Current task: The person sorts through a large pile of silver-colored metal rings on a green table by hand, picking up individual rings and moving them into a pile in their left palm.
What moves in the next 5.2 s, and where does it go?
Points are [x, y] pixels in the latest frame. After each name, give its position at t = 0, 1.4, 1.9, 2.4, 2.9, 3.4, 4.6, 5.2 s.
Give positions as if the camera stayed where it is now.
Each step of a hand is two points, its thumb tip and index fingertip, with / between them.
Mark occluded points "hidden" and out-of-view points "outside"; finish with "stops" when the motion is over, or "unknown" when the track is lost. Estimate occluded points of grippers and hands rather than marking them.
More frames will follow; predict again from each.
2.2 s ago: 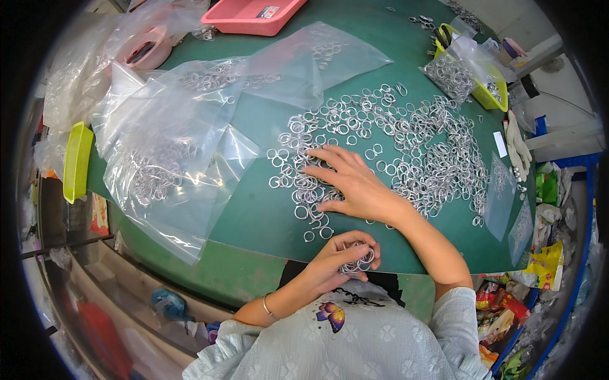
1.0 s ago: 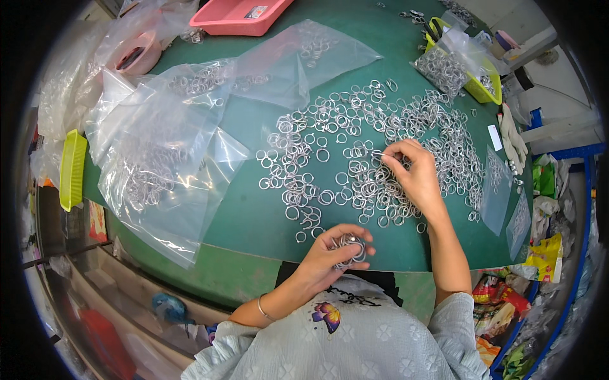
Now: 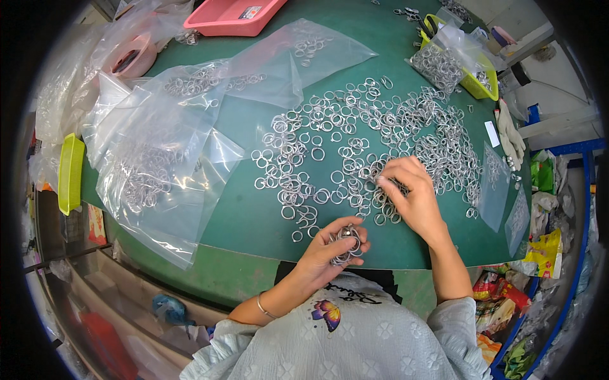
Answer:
bunch of silver metal rings: [344, 245] [224, 223] hidden hidden hidden hidden hidden hidden
left hand: [353, 240]/[359, 220] [206, 209]/[211, 195] [166, 187]/[143, 176] [308, 205]/[299, 175] [311, 203]/[318, 182] [303, 188]/[305, 166] [333, 187]/[353, 175] [382, 228]/[402, 212]
right hand: [382, 184]/[385, 179] [193, 170]/[194, 167] [280, 163]/[276, 158] [318, 176]/[306, 160] [405, 184]/[405, 178] [398, 190]/[410, 166] [400, 218]/[400, 207] [445, 196]/[446, 186]

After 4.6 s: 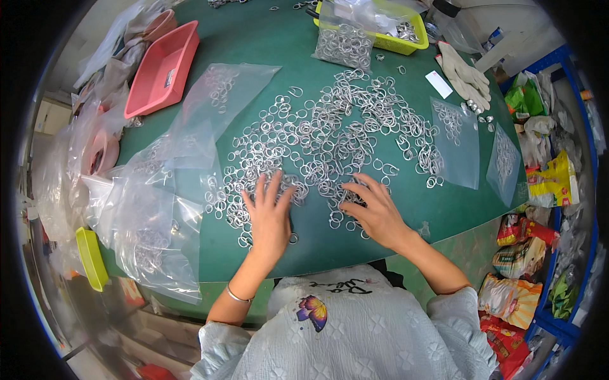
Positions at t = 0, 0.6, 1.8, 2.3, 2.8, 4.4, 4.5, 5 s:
bunch of silver metal rings: hidden hidden hidden [341, 228] [330, 229] [328, 224] [330, 225] [333, 244]
left hand: [282, 207]/[294, 190] [338, 228]/[351, 209] [345, 192]/[346, 179] [348, 208]/[360, 204] [342, 217]/[355, 192] [324, 194]/[342, 197] [324, 194]/[344, 198] [350, 222]/[361, 225]
right hand: [352, 214]/[346, 205] [392, 179]/[390, 168] [398, 181]/[395, 171] [370, 160]/[374, 149] [371, 180]/[368, 175] [343, 205]/[346, 198] [341, 188]/[344, 175] [359, 183]/[353, 175]

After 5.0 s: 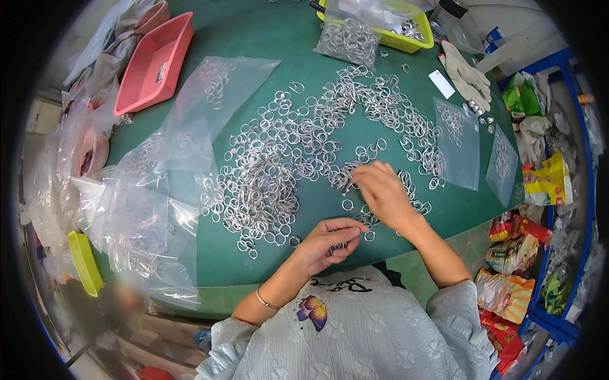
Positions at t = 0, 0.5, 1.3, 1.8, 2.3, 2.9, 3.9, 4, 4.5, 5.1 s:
left hand: [354, 225]/[364, 227] [356, 226]/[369, 225] [346, 208]/[365, 219] [344, 208]/[363, 211] [347, 216]/[365, 218] [348, 208]/[363, 216] [349, 220]/[362, 225] [347, 217]/[361, 222] [347, 218]/[361, 224] [344, 221]/[356, 221]
right hand: [362, 184]/[356, 175] [369, 171]/[370, 164] [370, 197]/[369, 188] [376, 197]/[378, 185] [371, 176]/[378, 174] [368, 215]/[372, 207] [361, 174]/[368, 173] [365, 178]/[372, 177] [352, 183]/[357, 179] [342, 186]/[345, 177]

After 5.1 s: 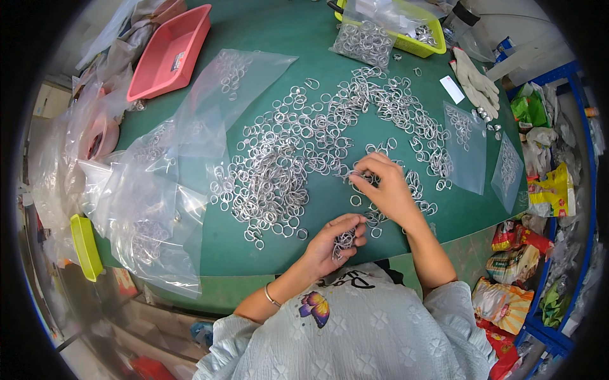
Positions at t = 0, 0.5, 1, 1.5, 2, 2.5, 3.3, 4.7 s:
bunch of silver metal rings: [344, 242] [345, 241] [341, 242] [338, 240] [338, 237] [336, 229] [331, 212] [324, 229]
left hand: [353, 216]/[364, 217] [347, 216]/[362, 218] [349, 219]/[358, 218] [343, 214]/[355, 210] [340, 212]/[353, 205] [346, 201]/[353, 200] [351, 205]/[354, 196] [318, 200]/[335, 193]
right hand: [353, 182]/[356, 174] [357, 178]/[356, 160] [367, 172]/[372, 158] [369, 171]/[370, 159] [371, 175]/[367, 166] [363, 195]/[355, 182] [363, 202]/[361, 187] [346, 200]/[336, 177]

